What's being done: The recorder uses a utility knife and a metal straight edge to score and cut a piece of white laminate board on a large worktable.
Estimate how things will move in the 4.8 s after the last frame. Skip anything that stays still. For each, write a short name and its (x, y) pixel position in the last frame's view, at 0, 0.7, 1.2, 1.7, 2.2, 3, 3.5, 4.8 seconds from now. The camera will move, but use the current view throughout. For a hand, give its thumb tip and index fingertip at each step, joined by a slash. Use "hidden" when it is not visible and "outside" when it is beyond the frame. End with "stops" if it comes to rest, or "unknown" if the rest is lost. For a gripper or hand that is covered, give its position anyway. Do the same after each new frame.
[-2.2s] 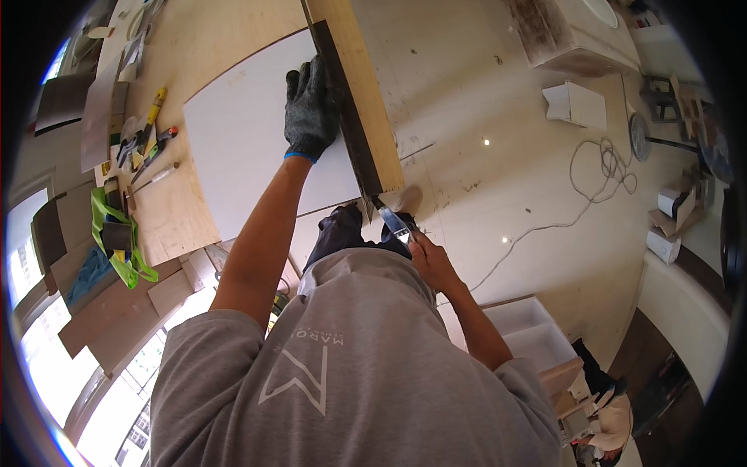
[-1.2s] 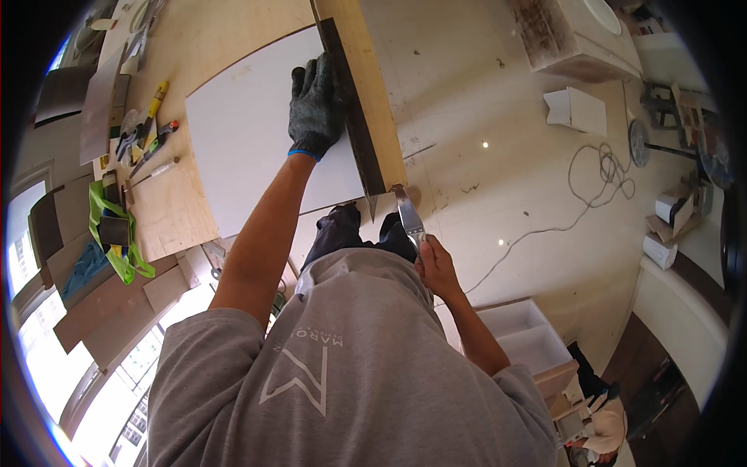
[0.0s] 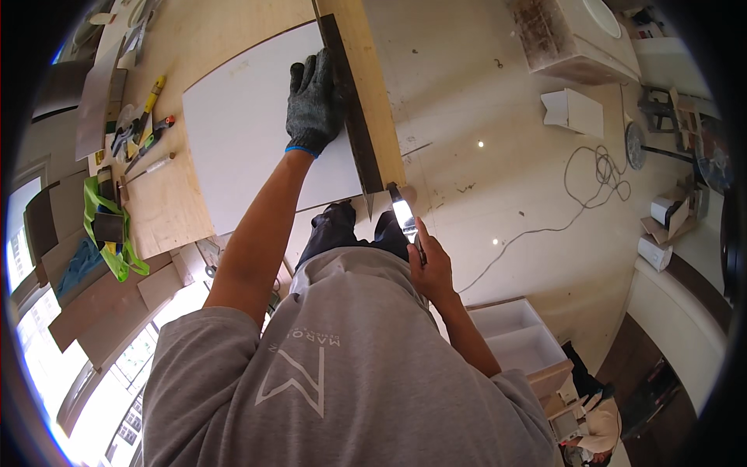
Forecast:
silver utility knife: (406, 221) (406, 224) (408, 221) (407, 221) (393, 222) (395, 219) (390, 201) (376, 109)
right hand: (412, 245)/(421, 215) (411, 245)/(421, 218) (413, 244)/(422, 218) (412, 244)/(421, 216) (403, 243)/(410, 213) (399, 235)/(402, 224) (391, 214)/(398, 201) (377, 121)/(383, 111)

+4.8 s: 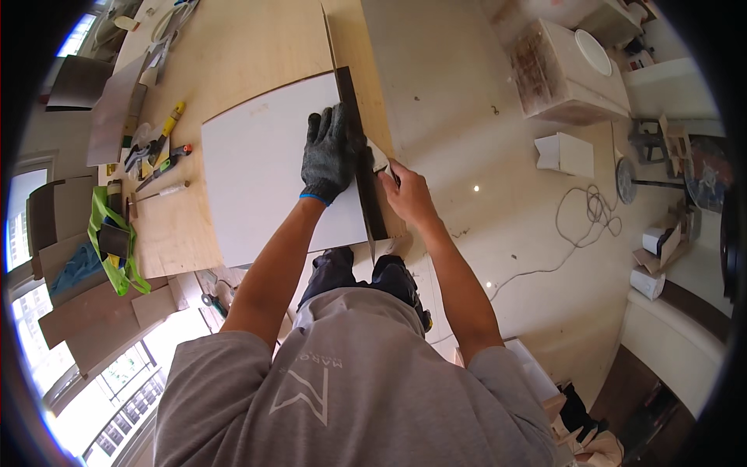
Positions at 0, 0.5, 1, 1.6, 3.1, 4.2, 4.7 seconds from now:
silver utility knife: (381, 161) (367, 110) (368, 121) (397, 186) (427, 258) hidden hidden
dark brown laminate strip: (363, 158) (363, 158) (363, 169) (359, 139) (172, 60) (175, 36) (165, 54)
left hand: (357, 137)/(344, 105) (355, 135)/(348, 111) (352, 137)/(340, 108) (367, 134)/(353, 103) (186, 61)/(173, 56) (192, 42)/(185, 33) (195, 26)/(195, 26)
right hand: (381, 173)/(386, 163) (365, 117)/(373, 112) (358, 128)/(374, 121) (390, 204)/(404, 185) (407, 275)/(425, 271) (406, 347)/(418, 355) (417, 351)/(432, 355)

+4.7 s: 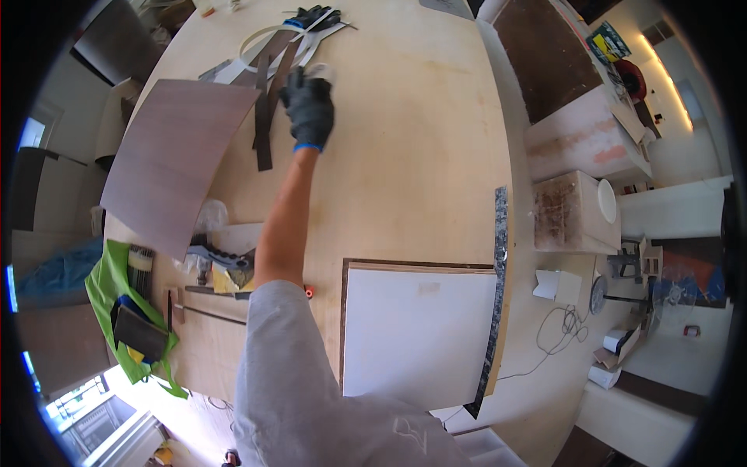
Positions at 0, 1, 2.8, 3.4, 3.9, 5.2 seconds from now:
silver utility knife: hidden (486, 346) (448, 333) (453, 339) (466, 337) (457, 337)
left hand: (323, 85)/(321, 83) (432, 367)/(439, 348) (429, 347)/(417, 330) (432, 349)/(420, 332) (441, 350)/(427, 333) (433, 347)/(420, 330)
right hand: (443, 450)/(453, 451) (472, 365)/(490, 361) (438, 356)/(452, 335) (444, 361)/(459, 332) (456, 355)/(465, 335) (444, 362)/(463, 330)

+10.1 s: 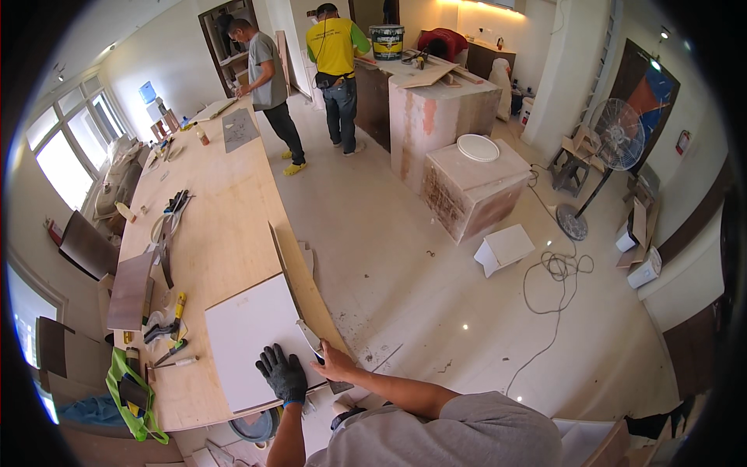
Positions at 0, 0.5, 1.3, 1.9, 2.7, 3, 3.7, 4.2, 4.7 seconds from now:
silver utility knife: (312, 340) (311, 340) (312, 342) (332, 337) (393, 342) (421, 352) (433, 363) (449, 373) (449, 359)
metal L-shaped square: (295, 305) (295, 305) (295, 305) (313, 308) (367, 322) (396, 320) (414, 336) (434, 354) (433, 342)
white laminate board: (260, 339) (260, 339) (260, 339) (260, 339) (271, 342) (268, 346) (302, 350) (308, 343) (292, 353)
left hand: (291, 356)/(273, 344) (291, 356)/(273, 344) (293, 357)/(274, 345) (298, 342)/(279, 328) (232, 364)/(215, 361) (230, 386)/(223, 387) (265, 358)/(245, 350) (251, 348)/(239, 345) (266, 400)/(248, 404)
right hand: (311, 361)/(324, 336) (311, 361)/(323, 335) (311, 366)/(324, 338) (328, 356)/(337, 331) (388, 359)/(392, 349) (417, 359)/(418, 348) (437, 373)/(437, 362) (449, 381)/(453, 372) (452, 368)/(451, 359)

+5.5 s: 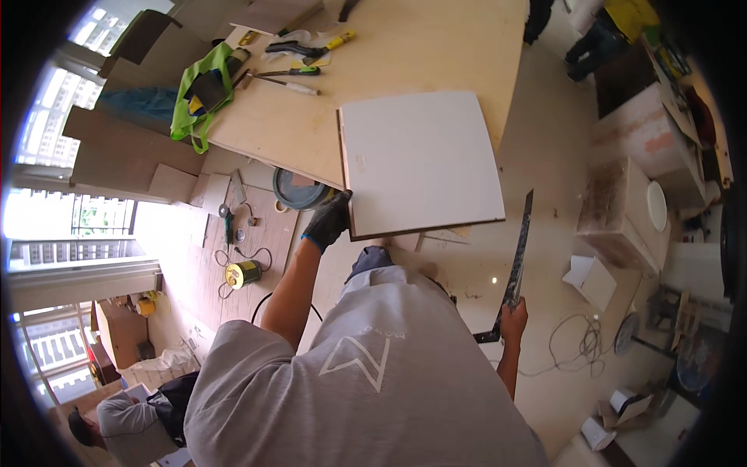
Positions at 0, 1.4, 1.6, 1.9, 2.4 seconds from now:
silver utility knife: (514, 297) (497, 263) (487, 254) (493, 256) (494, 250)
metal L-shaped square: (518, 263) (516, 205) (505, 197) (509, 204) (510, 201)
white laminate board: (420, 163) (379, 159) (380, 161) (389, 158) (426, 166)
left hand: (347, 189)/(354, 196) (312, 169)/(305, 184) (310, 174)/(313, 188) (330, 193)/(345, 204) (450, 245)/(448, 232)
right hand: (505, 303)/(512, 298) (490, 284)/(500, 271) (484, 276)/(493, 262) (488, 275)/(497, 263) (487, 268)/(495, 256)

